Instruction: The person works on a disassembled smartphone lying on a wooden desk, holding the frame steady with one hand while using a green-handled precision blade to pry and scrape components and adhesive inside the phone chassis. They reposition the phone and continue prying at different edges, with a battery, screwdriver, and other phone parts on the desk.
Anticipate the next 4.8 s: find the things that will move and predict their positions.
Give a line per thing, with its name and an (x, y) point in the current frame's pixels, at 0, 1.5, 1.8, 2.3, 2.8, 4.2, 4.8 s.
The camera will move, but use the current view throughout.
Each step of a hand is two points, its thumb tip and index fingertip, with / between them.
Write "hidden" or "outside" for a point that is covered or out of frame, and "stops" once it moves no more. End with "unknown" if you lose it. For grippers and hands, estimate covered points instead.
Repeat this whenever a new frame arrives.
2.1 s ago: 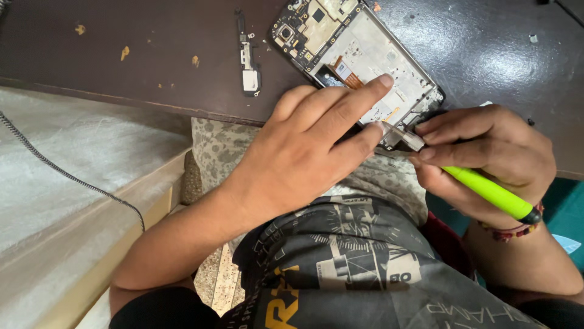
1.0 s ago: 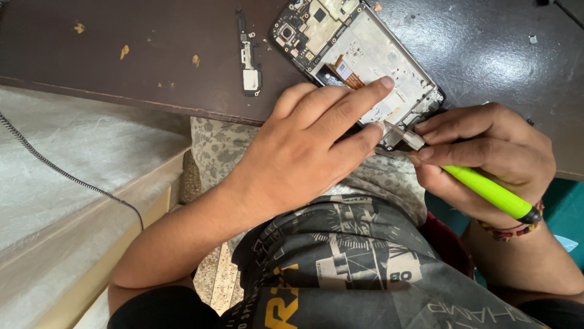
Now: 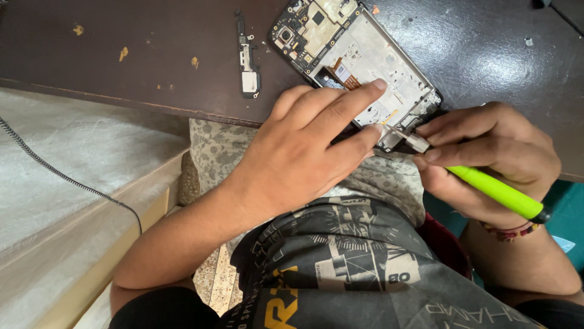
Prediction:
disassembled smartphone chassis: (356, 69) (447, 50) (477, 89) (495, 95) (544, 69) outside outside
green-handled precision knife: (470, 175) (576, 151) outside outside outside outside (555, 19)
left hand: (359, 152)/(365, 135) (447, 141)/(459, 104) (468, 179)/(478, 150) (507, 189)/(527, 161) (579, 147)/outside outside outside
right hand: (412, 160)/(430, 151) (517, 137)/(540, 125) (545, 153)/(553, 147) (551, 158)/outside outside (564, 64)/outside (501, 2)/outside

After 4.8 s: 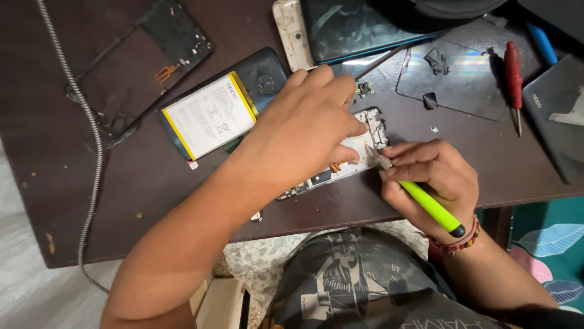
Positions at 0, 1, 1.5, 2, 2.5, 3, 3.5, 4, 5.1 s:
disassembled smartphone chassis: (328, 155) (330, 148) (326, 149) (324, 149) (326, 147) (321, 159) (316, 168) (315, 170) (326, 169)
green-handled precision knife: (419, 194) (409, 179) (407, 181) (396, 180) (401, 180) (414, 194) (355, 179) (362, 174) (523, 229)
left hand: (351, 164)/(364, 132) (346, 158)/(338, 138) (342, 161)/(335, 139) (340, 159)/(333, 137) (343, 159)/(336, 137) (339, 161)/(342, 128) (330, 158)/(326, 116) (329, 161)/(324, 112) (342, 165)/(329, 128)
right hand: (382, 179)/(393, 174) (376, 171)/(388, 162) (376, 168)/(387, 167) (365, 176)/(374, 167) (367, 167)/(381, 167) (383, 158)/(382, 158) (347, 161)/(346, 155) (357, 159)/(362, 151) (533, 238)/(508, 220)

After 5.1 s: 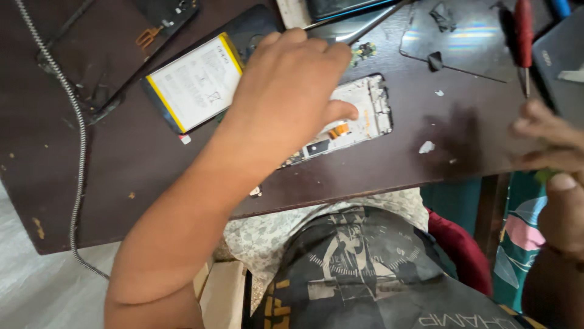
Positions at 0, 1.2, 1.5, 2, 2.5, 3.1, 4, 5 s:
disassembled smartphone chassis: (333, 119) (346, 128) (348, 127) (350, 128) (347, 130) (347, 128) (346, 130) (336, 132)
green-handled precision knife: (546, 172) (513, 193) (514, 180) (471, 163) (439, 152) (440, 146) (505, 147) (537, 119)
thin orange flex strip: hidden (394, 131) (394, 131) (394, 131) (394, 131) (394, 127) (458, 109) (453, 107)
left hand: (351, 114)/(336, 71) (364, 181)/(374, 145) (372, 184)/(372, 167) (367, 184)/(371, 160) (360, 185)/(359, 164) (359, 185)/(358, 162) (341, 181)/(341, 154) (304, 184)/(293, 156)
right hand: (559, 178)/(528, 165) (477, 177)/(453, 171) (543, 169)/(487, 174) (421, 160)/(428, 144) (400, 155)/(400, 143) (405, 142)/(412, 136) (468, 135)/(471, 126) (501, 102)/(505, 93)

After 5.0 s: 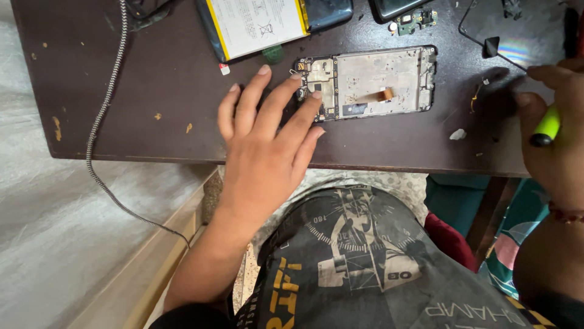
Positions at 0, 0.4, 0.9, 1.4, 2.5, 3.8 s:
disassembled smartphone chassis: (365, 84) (369, 82) (373, 81) (367, 73) (366, 73) (378, 74)
green-handled precision knife: (554, 117) (517, 101) (533, 94) stops
left hand: (321, 131)/(317, 100) (322, 127)/(325, 105) (322, 124)/(326, 104) (319, 114)/(320, 92) (318, 114)/(318, 89) (328, 113)/(328, 92)
right hand: (524, 97)/(531, 87) (547, 107)/(530, 99) (406, 125)/(393, 99) (371, 120)/(338, 84) (374, 109)/(338, 86) (410, 126)/(407, 95)

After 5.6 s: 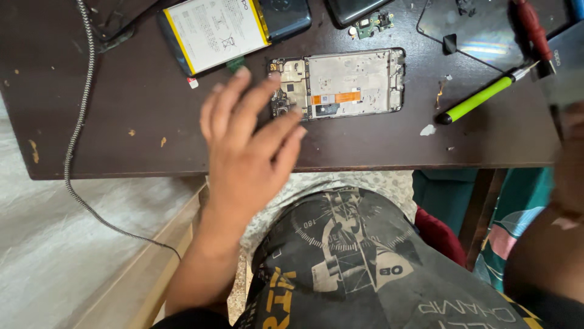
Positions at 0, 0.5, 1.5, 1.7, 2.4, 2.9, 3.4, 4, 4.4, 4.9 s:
translucent plastic film: hidden (397, 132) (361, 141) (367, 138) (367, 96) (358, 74) (358, 70) (357, 71) stops
left hand: (306, 133)/(300, 114) (361, 149)/(359, 128) (352, 162)/(308, 118) (347, 145)/(329, 116) (339, 108)/(340, 94) (339, 88)/(335, 61) (330, 88)/(334, 43) (342, 112)/(340, 76) (333, 103)/(333, 86) (329, 104)/(329, 95)
right hand: (562, 113)/(569, 102) (416, 154)/(438, 96) (399, 130)/(398, 111) (396, 120)/(393, 109) (386, 84)/(398, 64) (373, 51)/(380, 41) (383, 50)/(393, 45) (379, 65)/(388, 40) (377, 54)/(384, 46) (381, 51)/(385, 35)

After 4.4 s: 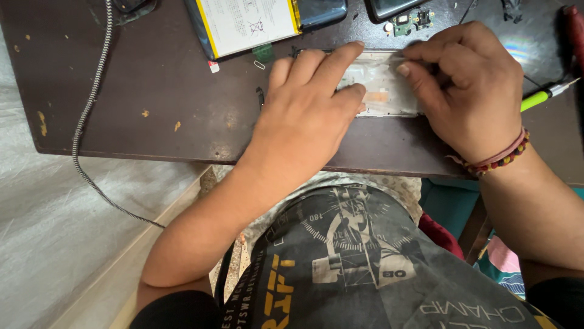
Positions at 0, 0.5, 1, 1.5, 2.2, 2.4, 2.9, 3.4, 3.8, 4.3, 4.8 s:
translucent plastic film: (381, 85) (380, 86) (379, 87) (379, 85) (374, 91) (375, 89) (378, 96) (374, 101) (367, 107) (368, 108) (372, 102)
left hand: (354, 115)/(356, 97) (350, 116)/(351, 106) (353, 121)/(352, 110) (352, 121)/(349, 113) (348, 123)/(349, 112) (347, 124)/(349, 112) (347, 134)/(346, 122) (342, 138)/(341, 125) (338, 144)/(338, 130) (337, 143)/(336, 131) (348, 120)/(357, 99)
right hand: (407, 67)/(415, 60) (411, 64)/(418, 49) (403, 65)/(403, 55) (407, 57)/(406, 50) (376, 78)/(378, 64) (376, 75)/(383, 65) (384, 57)/(390, 51) (374, 79)/(363, 65) (363, 98)/(357, 80) (362, 82)/(365, 66) (377, 79)/(372, 64)

